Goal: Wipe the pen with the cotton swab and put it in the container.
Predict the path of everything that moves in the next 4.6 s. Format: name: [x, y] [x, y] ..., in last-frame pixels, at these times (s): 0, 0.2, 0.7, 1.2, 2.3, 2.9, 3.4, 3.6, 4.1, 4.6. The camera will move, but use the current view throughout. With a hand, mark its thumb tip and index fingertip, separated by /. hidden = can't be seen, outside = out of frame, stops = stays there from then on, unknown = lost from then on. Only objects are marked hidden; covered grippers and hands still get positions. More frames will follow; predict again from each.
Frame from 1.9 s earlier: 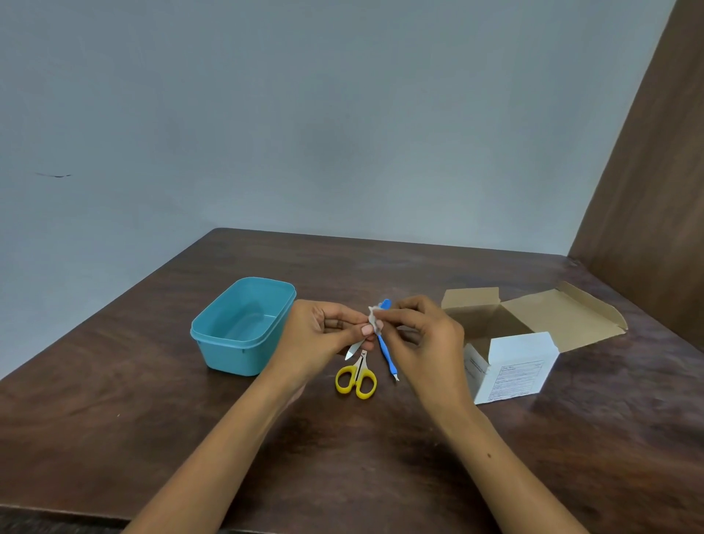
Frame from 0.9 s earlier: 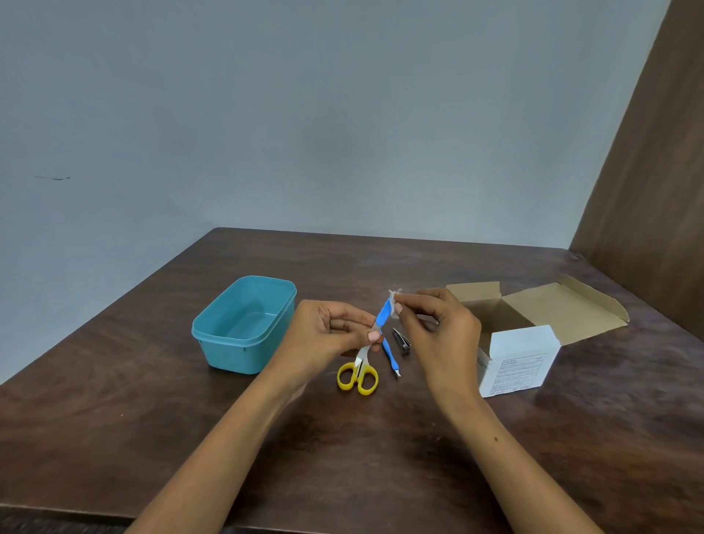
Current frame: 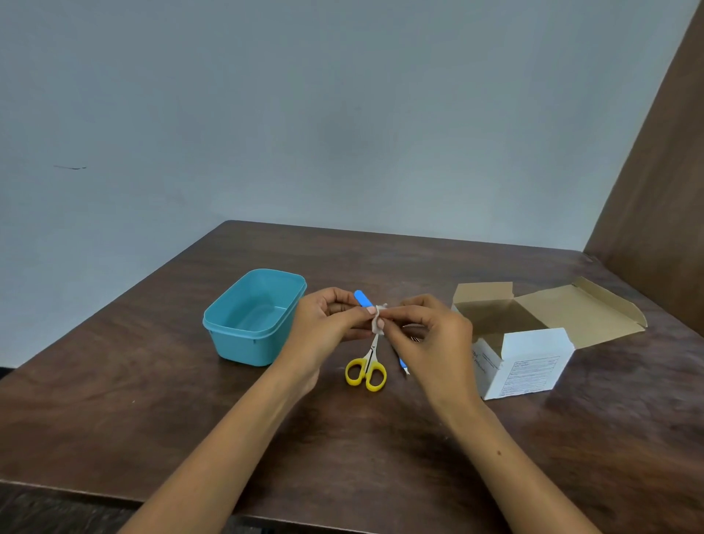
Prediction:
small white cotton swab pad: [378, 319] [381, 319] [384, 320] [385, 320] [396, 328] [393, 311] [396, 315] [401, 310] [387, 319] [390, 318]
left hand: [374, 310]/[368, 305] [373, 309]/[365, 305] [371, 308]/[362, 304] [371, 306]/[361, 302] [365, 303]/[356, 299] [374, 304]/[367, 294] [378, 318]/[379, 312] [378, 323]/[375, 311] [379, 325]/[375, 313] [384, 329]/[380, 315]
right hand: [381, 319]/[380, 306] [386, 322]/[383, 310] [387, 321]/[384, 312] [388, 319]/[385, 311] [404, 324]/[399, 323] [400, 312]/[400, 299] [402, 313]/[405, 308] [410, 308]/[409, 301] [394, 317]/[387, 309] [394, 318]/[396, 312]

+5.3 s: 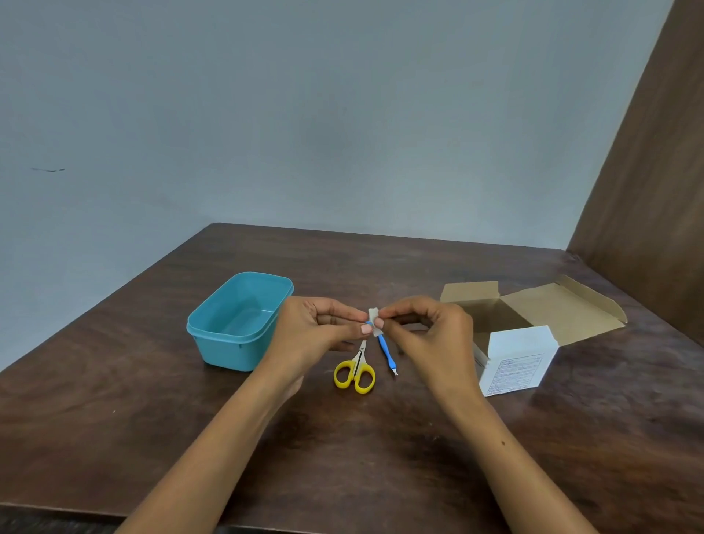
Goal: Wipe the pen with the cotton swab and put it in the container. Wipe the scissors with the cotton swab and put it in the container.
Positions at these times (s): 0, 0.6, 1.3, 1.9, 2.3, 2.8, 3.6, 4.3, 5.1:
metal nail file with blue handle: [375, 323] [375, 320] [377, 318] [369, 309] [295, 277] [253, 306] [255, 326] stops
small white cotton swab pad: [374, 320] [374, 316] [406, 311] [384, 309] [364, 317] [361, 322] [384, 315] [379, 323] [378, 319]
small yellow-handled scissors: [357, 366] [357, 366] [357, 366] [357, 366] [357, 366] [357, 366] [357, 366] [351, 359] [354, 344]
left hand: [369, 330]/[365, 318] [369, 331]/[361, 319] [366, 326]/[357, 317] [362, 315]/[353, 307] [290, 281]/[279, 274] [251, 309]/[247, 302] [361, 329]/[354, 325] [355, 343]/[346, 347] [367, 352]/[353, 338]
right hand: [377, 319]/[379, 312] [379, 316]/[382, 310] [408, 302]/[410, 302] [391, 311]/[396, 308] [366, 320]/[378, 311] [361, 326]/[374, 318] [387, 318]/[398, 312] [382, 326]/[390, 324] [382, 322]/[388, 318]

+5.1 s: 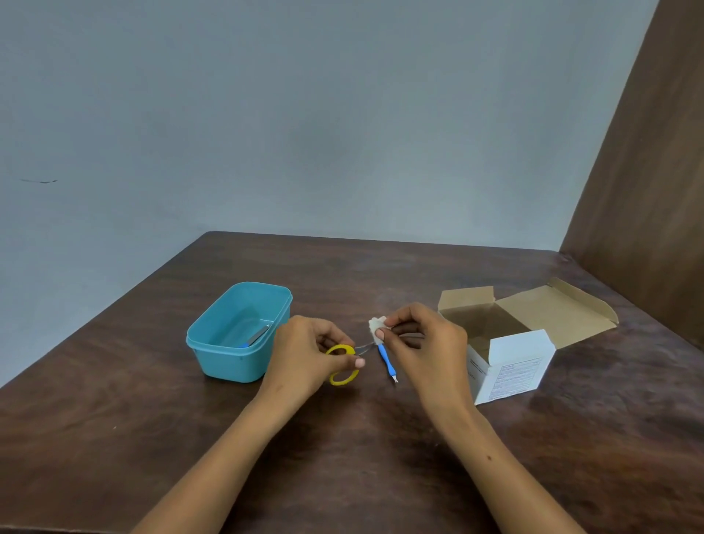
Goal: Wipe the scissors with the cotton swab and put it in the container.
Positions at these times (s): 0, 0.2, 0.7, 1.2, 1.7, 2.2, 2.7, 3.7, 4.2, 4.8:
small white cotton swab pad: [377, 327] [375, 325] [373, 329] [381, 320] [379, 327] [381, 332] [365, 347] [379, 333] [383, 323] [384, 321]
small yellow-handled scissors: [354, 353] [361, 339] [367, 333] [369, 331] [374, 338] [371, 345] [366, 335] [371, 348] [372, 344] [370, 336]
left hand: [367, 360]/[353, 347] [363, 343]/[353, 334] [368, 348]/[363, 328] [366, 338]/[362, 332] [369, 343]/[369, 333] [367, 354]/[365, 335] [357, 337]/[360, 324] [366, 347]/[367, 334] [362, 344]/[364, 332] [356, 339]/[358, 324]
right hand: [380, 330]/[387, 326] [380, 328]/[384, 324] [375, 331]/[378, 323] [383, 323]/[386, 313] [382, 327]/[380, 322] [384, 332]/[379, 327] [365, 341]/[363, 335] [380, 328]/[384, 328] [389, 321]/[390, 322] [390, 320]/[393, 316]

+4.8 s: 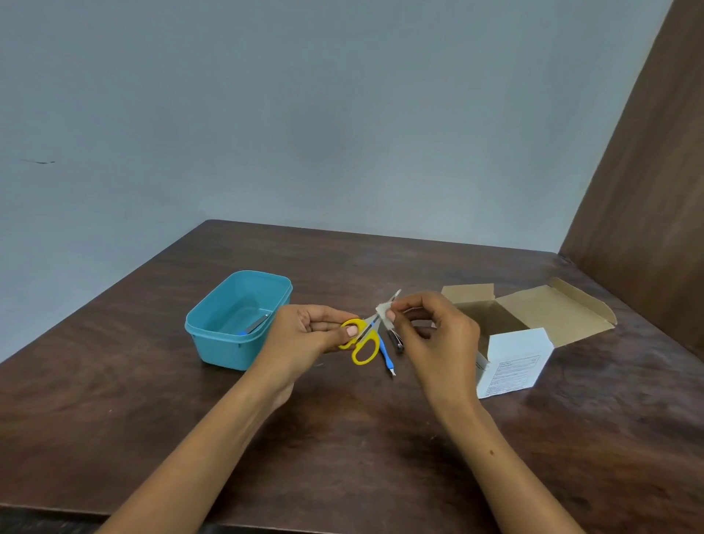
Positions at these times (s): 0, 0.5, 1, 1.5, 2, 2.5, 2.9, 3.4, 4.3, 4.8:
small white cotton swab pad: [385, 314] [370, 330] [386, 315] [376, 313] [374, 321] [379, 319] [380, 316] [377, 322] [382, 311] [382, 307]
small yellow-handled scissors: [371, 328] [366, 318] [372, 306] [366, 300] [368, 306] [371, 306] [368, 306] [365, 305] stops
left hand: [356, 331]/[358, 316] [355, 323]/[355, 313] [358, 314]/[360, 302] [352, 307]/[354, 294] [354, 312]/[355, 298] [360, 311]/[358, 304] [363, 318]/[359, 310] [360, 316]/[357, 309] [359, 311]/[360, 306] [359, 311]/[364, 310]
right hand: [391, 313]/[394, 309] [371, 324]/[373, 318] [387, 316]/[392, 312] [380, 312]/[380, 306] [374, 319]/[372, 317] [373, 320]/[368, 321] [376, 322]/[389, 301] [379, 314]/[373, 311] [381, 309]/[363, 315] [383, 305]/[362, 310]

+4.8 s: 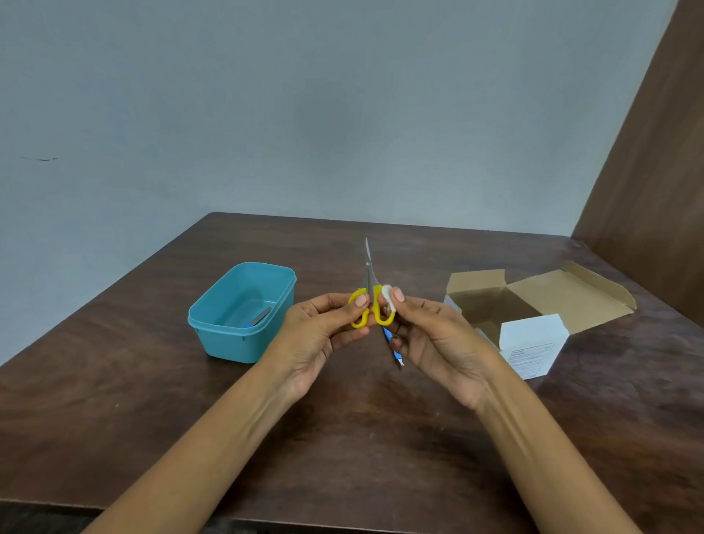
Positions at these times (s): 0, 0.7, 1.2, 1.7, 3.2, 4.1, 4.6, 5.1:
small white cotton swab pad: [388, 296] [371, 302] [411, 282] [386, 295] [395, 288] [406, 288] [409, 292] [411, 292]
small yellow-handled scissors: [372, 290] [359, 283] [366, 289] [351, 306] [360, 304] [370, 316] [369, 316] [381, 335]
left hand: [365, 301]/[370, 299] [356, 292]/[365, 292] [372, 301]/[376, 302] [358, 288]/[363, 290] [360, 292]/[362, 285] [372, 307]/[382, 303] [372, 306]/[379, 302] [383, 332]/[382, 323]
right hand: [389, 294]/[368, 300] [368, 305]/[359, 305] [414, 279]/[400, 293] [389, 306]/[380, 294] [400, 298]/[393, 286] [405, 295]/[393, 285] [399, 300]/[395, 291] [404, 295]/[394, 296]

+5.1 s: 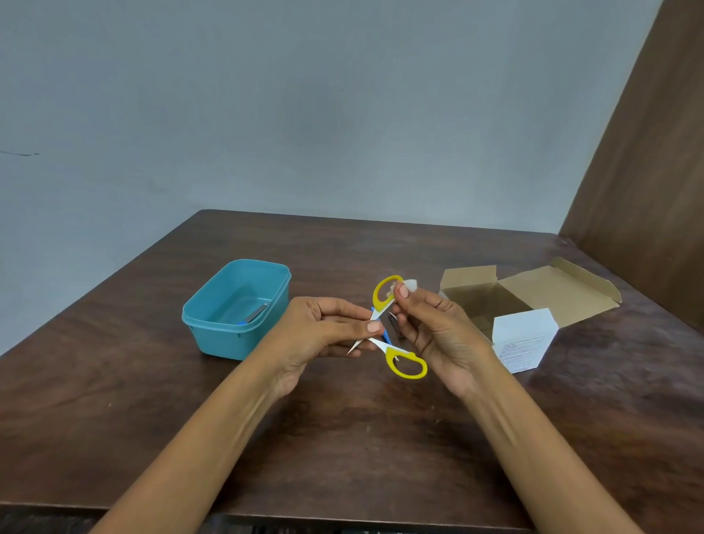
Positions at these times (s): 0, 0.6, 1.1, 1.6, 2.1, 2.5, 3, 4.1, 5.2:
small white cotton swab pad: [406, 287] [399, 285] [390, 288] [399, 283] [411, 280] [402, 292] [395, 302] [369, 321] [384, 284]
small yellow-handled scissors: [377, 329] [337, 276] [359, 285] [368, 292] [365, 294] [360, 303] [360, 305] [367, 310] [352, 293]
left hand: [379, 327]/[378, 318] [335, 277]/[334, 269] [357, 290]/[350, 283] [366, 298]/[368, 292] [362, 302]/[360, 295] [359, 313]/[352, 306] [357, 307]/[350, 305] [365, 313]/[359, 307] [354, 299]/[355, 293]
right hand: [400, 290]/[389, 291] [400, 294]/[390, 285] [388, 297]/[380, 286] [395, 292]/[387, 282] [401, 285]/[390, 282] [391, 295]/[393, 289] [391, 305]/[394, 301] [363, 327]/[368, 316] [395, 287]/[390, 273]

